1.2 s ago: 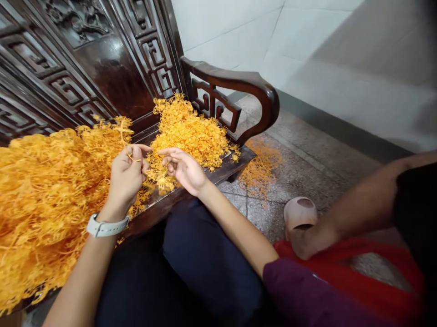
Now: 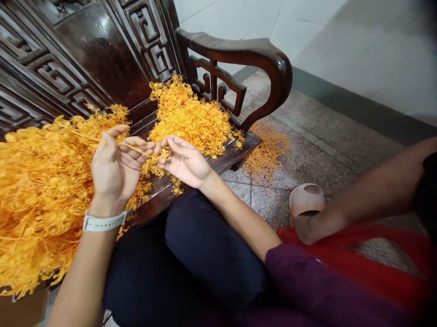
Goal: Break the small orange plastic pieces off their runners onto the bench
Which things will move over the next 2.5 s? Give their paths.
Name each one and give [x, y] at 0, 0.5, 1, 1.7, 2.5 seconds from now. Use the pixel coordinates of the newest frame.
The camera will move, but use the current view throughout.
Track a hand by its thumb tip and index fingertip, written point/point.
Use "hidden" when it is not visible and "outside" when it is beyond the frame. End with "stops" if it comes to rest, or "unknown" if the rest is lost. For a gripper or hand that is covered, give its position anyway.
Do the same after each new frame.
orange plastic runner sprig: [126, 145] [137, 139] [165, 164] [94, 131] [122, 118]
left hand: [108, 124]/[127, 130] [157, 147]/[157, 164] [167, 170]/[163, 181] [115, 138]/[133, 153] [151, 143]/[144, 146]
right hand: [167, 141]/[166, 145] [152, 168]/[161, 174] [174, 166]/[184, 171] [163, 132]/[161, 134] [159, 150]/[172, 159]

